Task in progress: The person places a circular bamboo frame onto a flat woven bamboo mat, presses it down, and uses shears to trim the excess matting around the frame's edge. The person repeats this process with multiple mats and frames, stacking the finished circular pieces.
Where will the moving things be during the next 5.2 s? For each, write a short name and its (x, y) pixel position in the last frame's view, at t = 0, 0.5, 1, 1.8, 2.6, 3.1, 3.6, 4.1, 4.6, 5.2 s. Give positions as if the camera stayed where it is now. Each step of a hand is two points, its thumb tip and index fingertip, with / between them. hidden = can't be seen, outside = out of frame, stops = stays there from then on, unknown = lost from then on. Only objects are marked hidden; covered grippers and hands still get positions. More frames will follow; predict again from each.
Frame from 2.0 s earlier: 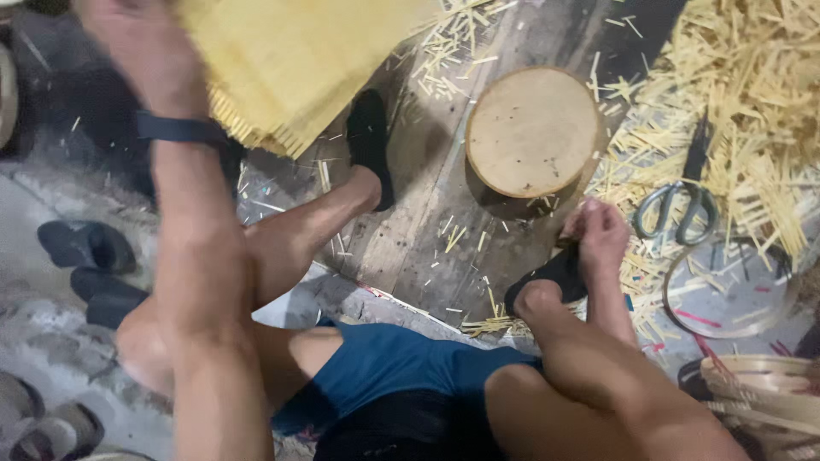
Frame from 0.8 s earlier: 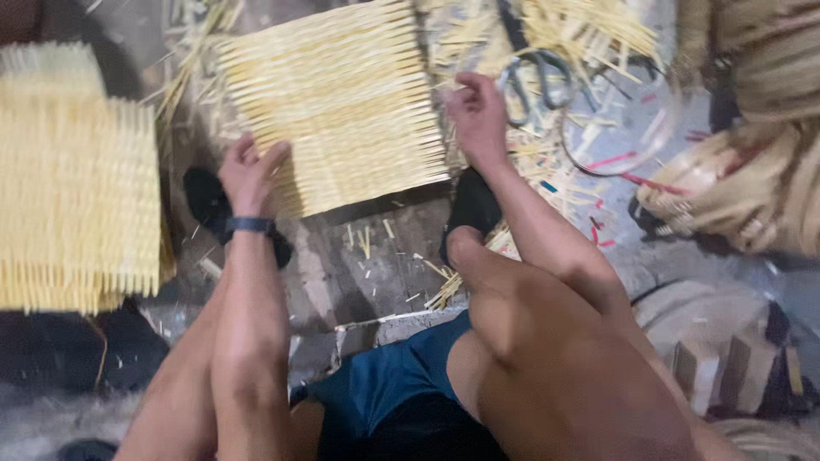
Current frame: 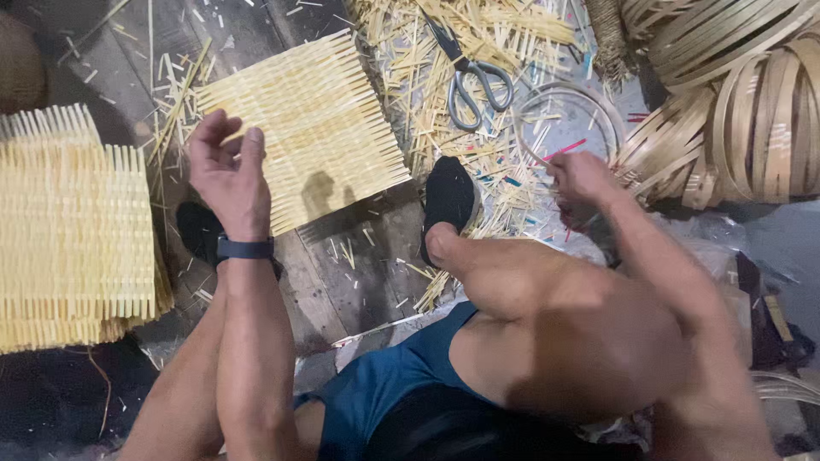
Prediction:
woven bamboo mat: (305, 132) (305, 132) (305, 132) (305, 132) (305, 132) (319, 161) (309, 133) (323, 144) (331, 148) (319, 147)
thin bamboo hoop: (566, 131) (367, 142) (338, 138) (334, 141) (340, 141) (339, 152) (336, 140) (345, 150) (349, 156) (339, 153)
left hand: (255, 135)/(224, 114) (239, 86)/(282, 87) (240, 126)/(260, 147) (278, 166)/(268, 161) (289, 167)/(279, 165) (274, 140)/(265, 129) (295, 95)/(296, 96) (305, 93)/(305, 115) (308, 99)/(303, 121) (281, 154)/(292, 171)
right hand: (553, 171)/(555, 167) (484, 129)/(465, 114) (376, 50)/(399, 80) (381, 106)/(385, 101) (385, 106)/(392, 102) (360, 159)/(361, 109) (337, 208)/(315, 171) (325, 88)/(345, 108) (341, 83)/(366, 111) (267, 129)/(300, 108)

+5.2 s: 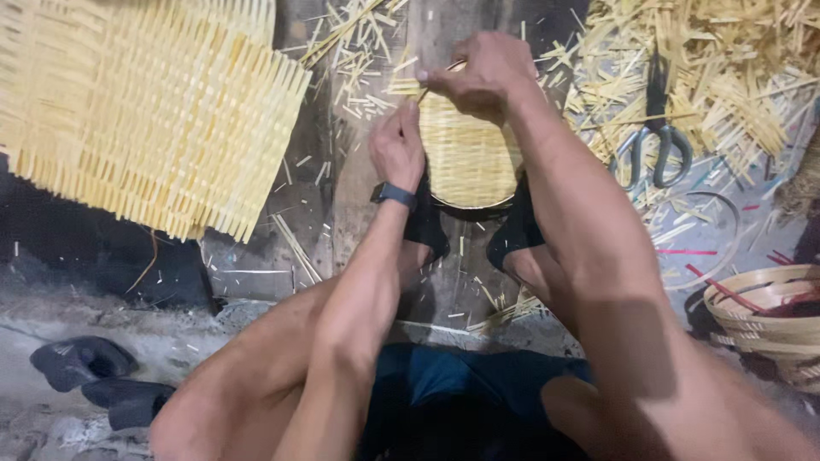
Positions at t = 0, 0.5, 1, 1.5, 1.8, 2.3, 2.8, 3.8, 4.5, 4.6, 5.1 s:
round wooden mold with block handle: hidden hidden (494, 126) (488, 115) (502, 129) (485, 136) (489, 140) (498, 139) (492, 153) (491, 153) (495, 147)
woven bamboo mat: (471, 138) (476, 127) (495, 127) (490, 115) (504, 129) (487, 136) (490, 145) (496, 142) (489, 154) (488, 152) (492, 146)
thin bamboo hoop: (471, 134) (476, 127) (493, 129) (492, 115) (504, 131) (485, 137) (486, 141) (496, 141) (489, 152) (488, 152) (493, 145)
large metal shears: (655, 123) (655, 123) (655, 123) (655, 123) (655, 123) (633, 144) (614, 141) (556, 125) (551, 116) (559, 121) (579, 122)
left hand: (408, 102)/(406, 121) (465, 79)/(448, 44) (460, 188)/(471, 178) (374, 150)/(376, 128) (441, 130)/(437, 106) (491, 162)/(491, 97) (489, 182)/(486, 104) (504, 175)/(478, 98) (478, 191)/(512, 115) (484, 184)/(506, 110) (500, 173)/(486, 102)
right hand: (417, 77)/(456, 60) (618, 56)/(656, 27) (562, 171)/(593, 112) (460, 140)/(498, 72) (472, 156)/(512, 78) (609, 184)/(621, 177) (563, 165)/(565, 171) (566, 148)/(597, 141) (567, 139)/(589, 134) (576, 137)/(596, 136) (578, 142)/(612, 135)

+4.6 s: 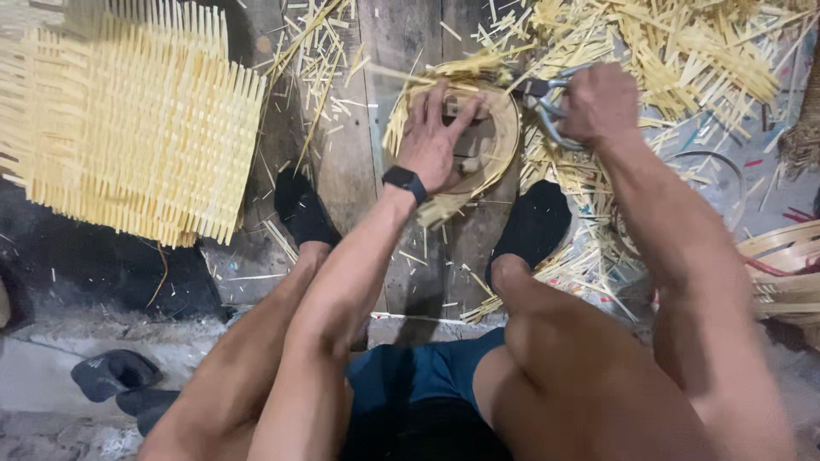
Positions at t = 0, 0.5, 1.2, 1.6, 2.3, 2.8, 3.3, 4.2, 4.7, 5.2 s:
round wooden mold with block handle: (461, 133) (466, 126) (455, 128) (454, 127) (455, 127) (453, 133) (453, 142) (464, 163) (467, 154) (458, 149)
woven bamboo mat: (459, 133) (463, 126) (454, 128) (454, 127) (455, 127) (453, 133) (453, 142) (464, 162) (467, 152) (458, 149)
thin bamboo hoop: (459, 133) (463, 125) (454, 128) (454, 126) (455, 127) (453, 133) (453, 142) (464, 160) (467, 152) (458, 149)
large metal shears: (541, 90) (561, 87) (553, 91) (553, 88) (544, 84) (540, 87) (512, 86) (655, 70) stops
left hand: (462, 166)/(468, 87) (478, 152)/(448, 81) (477, 155)/(444, 87) (476, 158)/(433, 87) (472, 174)/(463, 83) (467, 179)/(464, 96) (438, 172)/(488, 124) (469, 97)/(461, 87) (410, 147)/(406, 146) (429, 188)/(438, 183)
right hand: (567, 104)/(589, 99) (568, 109)/(607, 97) (567, 113)/(599, 104) (573, 97)/(598, 88) (561, 98)/(592, 89) (553, 105)/(587, 84) (542, 106)/(569, 78) (513, 145)/(521, 150) (521, 161)/(524, 164) (505, 179)/(510, 171)

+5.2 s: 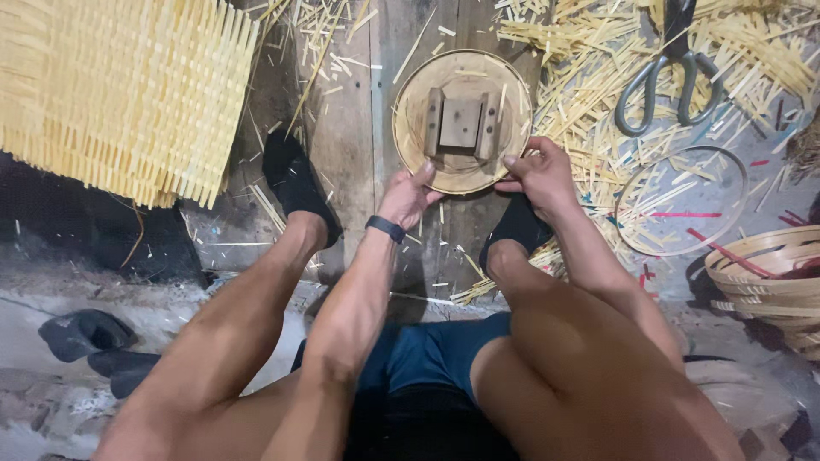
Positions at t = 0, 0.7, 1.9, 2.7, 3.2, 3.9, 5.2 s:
round wooden mold with block handle: (461, 122) (491, 105) (504, 91) hidden hidden hidden hidden
woven bamboo mat: (461, 122) (476, 92) hidden hidden hidden hidden hidden
woven bamboo mat: (128, 92) (128, 92) (80, 61) (457, 93) (465, 88) (453, 96) (453, 96)
thin bamboo hoop: (461, 122) (481, 95) hidden hidden hidden hidden hidden
thin bamboo hoop: (682, 201) (682, 201) (682, 201) (682, 201) (682, 201) hidden (462, 64)
left hand: (427, 161)/(437, 157) (448, 131)/(437, 98) (221, 89)/(186, 47) (448, 185)/(453, 159) (386, 100)/(375, 89) (348, 29)/(348, 9) (352, 51)/(359, 52)
right hand: (509, 158)/(514, 150) (499, 121)/(507, 98) (574, 94)/(532, 74) (533, 103)/(535, 87) (559, 107)/(573, 98) (675, 179)/(672, 173) (554, 63)/(566, 49)

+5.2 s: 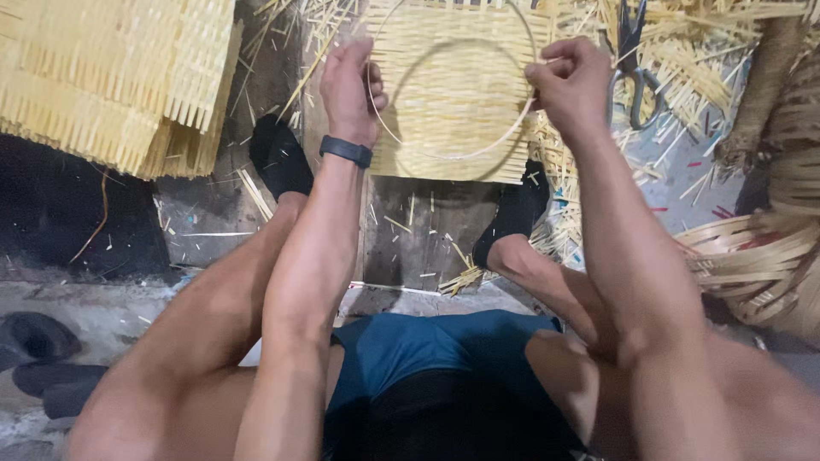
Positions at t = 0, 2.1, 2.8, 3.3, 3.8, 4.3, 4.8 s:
round wooden mold with block handle: hidden hidden hidden hidden hidden (470, 89) (468, 64)
woven bamboo mat: (455, 90) (465, 96) (445, 104) (450, 111) (462, 101) (471, 89) (472, 63)
thin bamboo hoop: (451, 74) (461, 107) (441, 111) (448, 114) (461, 100) (466, 86) (467, 66)
right hand: (534, 67)/(542, 57) (423, 160)/(431, 111) (456, 18)/(457, 14) (398, 44)/(437, 50) (614, 15)/(621, 14) (551, 123)/(583, 84) (442, 108)/(476, 20)

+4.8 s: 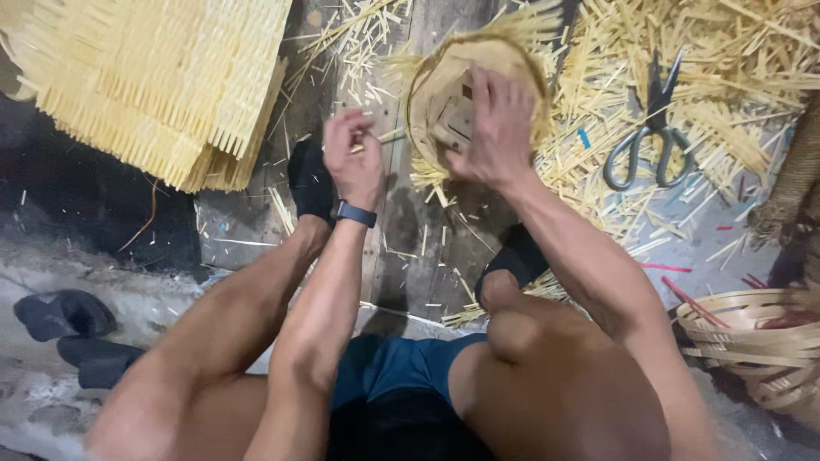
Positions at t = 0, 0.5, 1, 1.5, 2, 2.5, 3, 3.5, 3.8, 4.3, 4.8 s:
round wooden mold with block handle: (471, 105) (478, 123) (481, 124) (484, 141) (481, 138) (484, 144) (487, 153) (480, 142) (480, 148) stops
woven bamboo mat: (474, 105) (478, 121) (482, 126) (485, 144) (483, 139) (486, 147) (487, 155) (479, 141) (477, 148) stops
thin bamboo hoop: (475, 105) (476, 124) (479, 125) (483, 142) (481, 138) (484, 144) (487, 153) (479, 141) (478, 148) stops
large metal shears: (655, 124) (655, 124) (631, 139) (623, 168) (584, 188) (561, 146) (551, 138) (561, 135) (553, 138) (560, 139) (547, 126)
left hand: (365, 135)/(369, 121) (501, 132)/(449, 96) (496, 166)/(465, 102) (485, 183)/(492, 108) (500, 169)/(461, 104) (494, 176)/(474, 106) (473, 190)/(495, 119) (486, 191)/(480, 111) (473, 186)/(492, 115) (493, 180)/(478, 121) (485, 193)/(493, 135)
right hand: (447, 143)/(479, 67) (589, 140)/(639, 118) (609, 183)/(640, 170) (583, 184)/(577, 194) (561, 198)/(583, 194) (562, 162)/(588, 150) (569, 157)/(588, 149) (574, 148)/(592, 149) (563, 151)/(588, 156) (564, 158)/(592, 141) (555, 143)/(591, 126)

